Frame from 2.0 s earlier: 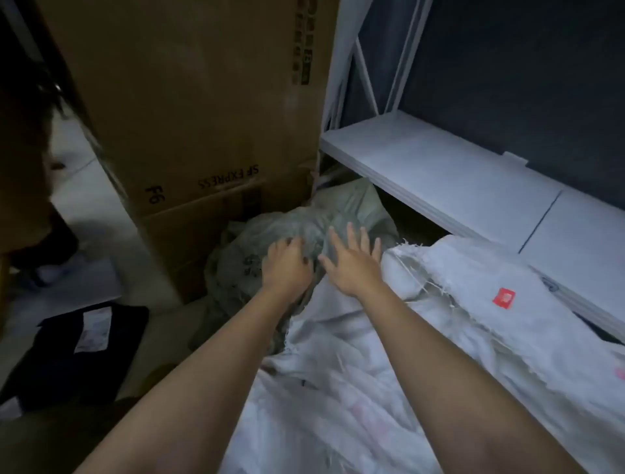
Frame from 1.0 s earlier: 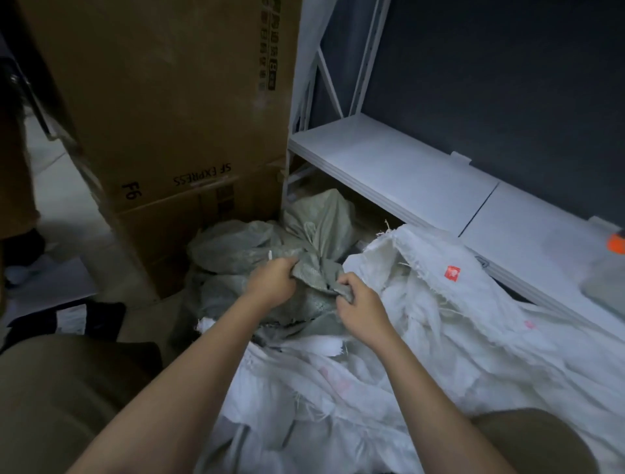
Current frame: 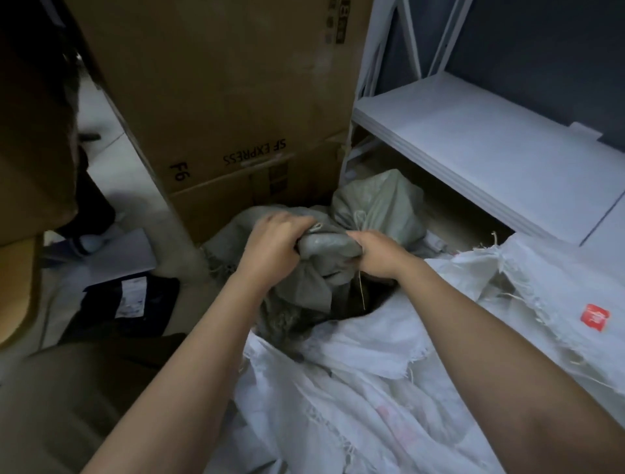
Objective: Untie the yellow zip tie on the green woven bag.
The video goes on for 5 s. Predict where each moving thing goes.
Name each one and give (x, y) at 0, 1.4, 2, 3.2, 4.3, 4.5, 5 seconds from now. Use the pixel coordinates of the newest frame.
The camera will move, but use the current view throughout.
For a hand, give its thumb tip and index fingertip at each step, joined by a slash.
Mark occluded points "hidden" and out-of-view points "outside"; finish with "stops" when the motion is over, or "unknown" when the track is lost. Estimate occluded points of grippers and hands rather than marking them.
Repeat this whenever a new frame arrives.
green woven bag: (312, 254) (319, 232) (321, 224) (319, 229) stops
yellow zip tie: hidden (370, 238) (374, 229) (378, 237) (378, 258) (381, 260) (381, 265)
left hand: (301, 236)/(320, 218) (352, 208)/(345, 210) (331, 205)/(338, 181) (366, 245)/(365, 241) (363, 257)/(364, 258) stops
right hand: (339, 261)/(334, 242) (367, 235)/(369, 232) (372, 226)/(371, 228) (377, 235)/(376, 237) (371, 255)/(367, 254) (373, 255)/(373, 255) (372, 265)/(374, 264)

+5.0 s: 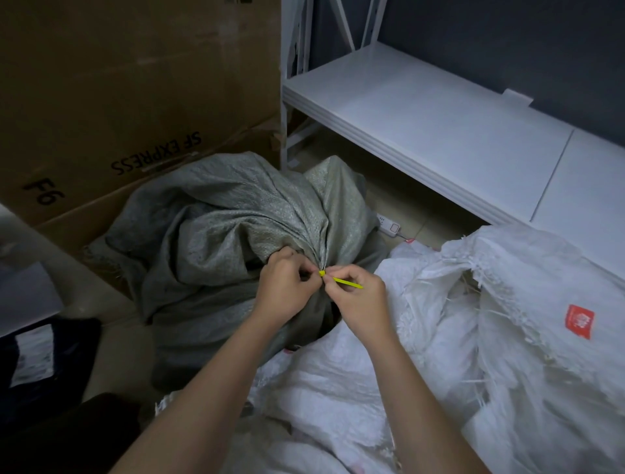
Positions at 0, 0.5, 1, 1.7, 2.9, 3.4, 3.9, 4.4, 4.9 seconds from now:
left hand: (314, 275)/(315, 274) (321, 274)/(314, 277) (321, 278)/(316, 282) (320, 276)/(319, 273) (322, 287)/(317, 287) stops

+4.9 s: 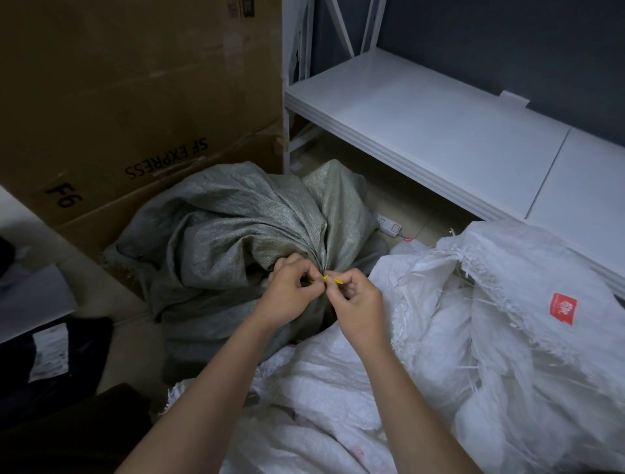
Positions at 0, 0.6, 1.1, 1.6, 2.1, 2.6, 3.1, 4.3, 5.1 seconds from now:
yellow zip tie: (329, 280) (328, 278) (328, 277) (330, 276) (329, 274) (313, 259) (336, 249) outside hidden
left hand: (325, 282)/(320, 285) (329, 283)/(323, 285) (329, 280)/(324, 282) (329, 279)/(326, 282) (325, 277)/(326, 279) (306, 262)/(310, 266) (331, 237)/(343, 241) outside outside
right hand: (326, 282)/(329, 283) (327, 282)/(330, 285) (329, 281)/(333, 286) (329, 283)/(334, 282) (340, 285)/(334, 267) (340, 263)/(337, 241) (319, 282)/(306, 277) outside outside

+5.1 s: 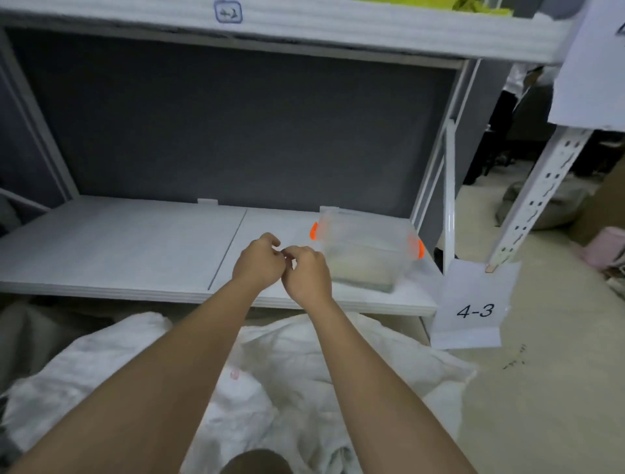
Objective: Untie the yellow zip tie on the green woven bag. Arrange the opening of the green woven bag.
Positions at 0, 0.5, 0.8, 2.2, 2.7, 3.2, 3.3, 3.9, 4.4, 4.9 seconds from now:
green woven bag: (39, 342) (39, 342) (39, 342) outside outside outside outside outside outside outside
left hand: (277, 253)/(277, 242) outside/(22, 383) outside outside outside outside outside outside outside outside
right hand: (290, 261)/(279, 257) (60, 417)/(41, 406) outside outside outside outside outside outside outside outside

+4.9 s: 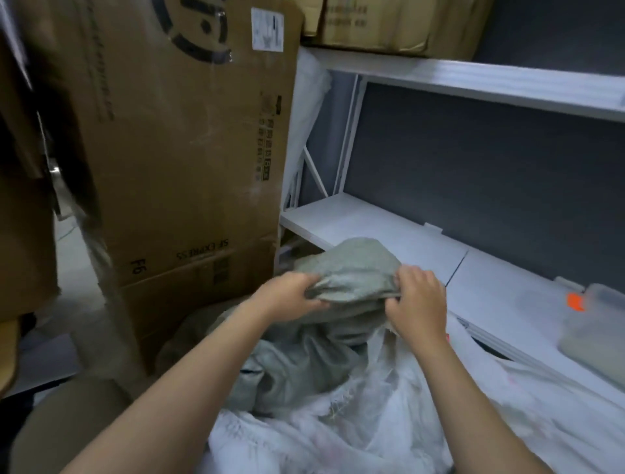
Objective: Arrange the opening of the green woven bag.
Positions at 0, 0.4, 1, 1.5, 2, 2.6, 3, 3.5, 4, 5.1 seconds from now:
green woven bag: (298, 327) (293, 346) (310, 345) (324, 346) (331, 356) (331, 358) (324, 357) (319, 356) (319, 376) (316, 379)
left hand: (330, 301)/(325, 282) (330, 355)/(324, 364) (312, 301)/(311, 286) (352, 282)/(344, 264) (342, 291)/(339, 275) (317, 274)/(313, 274) (327, 307)/(310, 289) (296, 303)/(292, 279) (284, 352)/(285, 327) (313, 294)/(306, 278)
right hand: (397, 295)/(395, 286) (370, 337)/(359, 328) (354, 268)/(346, 267) (379, 275)/(369, 271) (363, 281)/(363, 284) (354, 284)/(359, 296) (335, 283)/(329, 290) (347, 269)/(334, 264) (357, 343)/(350, 300) (334, 285)/(329, 287)

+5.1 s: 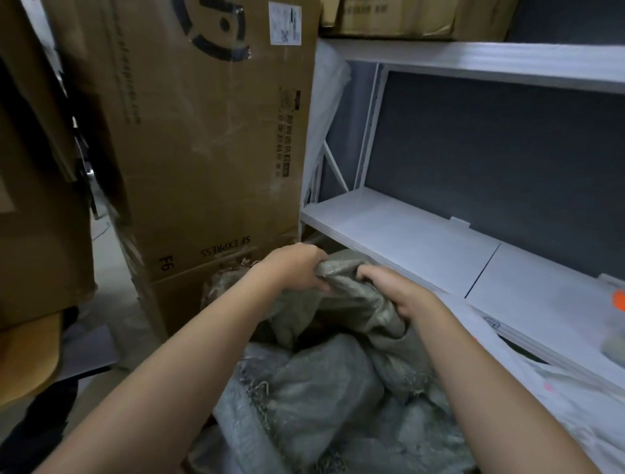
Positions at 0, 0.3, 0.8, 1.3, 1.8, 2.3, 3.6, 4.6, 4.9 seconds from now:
green woven bag: (337, 376) (333, 366) (332, 360) (335, 354) (331, 350) (320, 346) (313, 341) (330, 314) (317, 309)
left hand: (334, 292)/(326, 275) (333, 280)/(331, 283) (321, 287)/(320, 286) (334, 305)/(330, 277) (316, 290)/(313, 236) (324, 273)/(327, 244) (350, 239)/(348, 259) (378, 253)/(362, 230) (322, 223)/(331, 214)
right hand: (355, 282)/(350, 284) (339, 308)/(331, 301) (345, 284)/(357, 264) (335, 292)/(329, 293) (347, 278)/(338, 278) (359, 273)/(349, 275) (353, 244)/(348, 232) (364, 226)/(356, 214) (374, 215)/(395, 176)

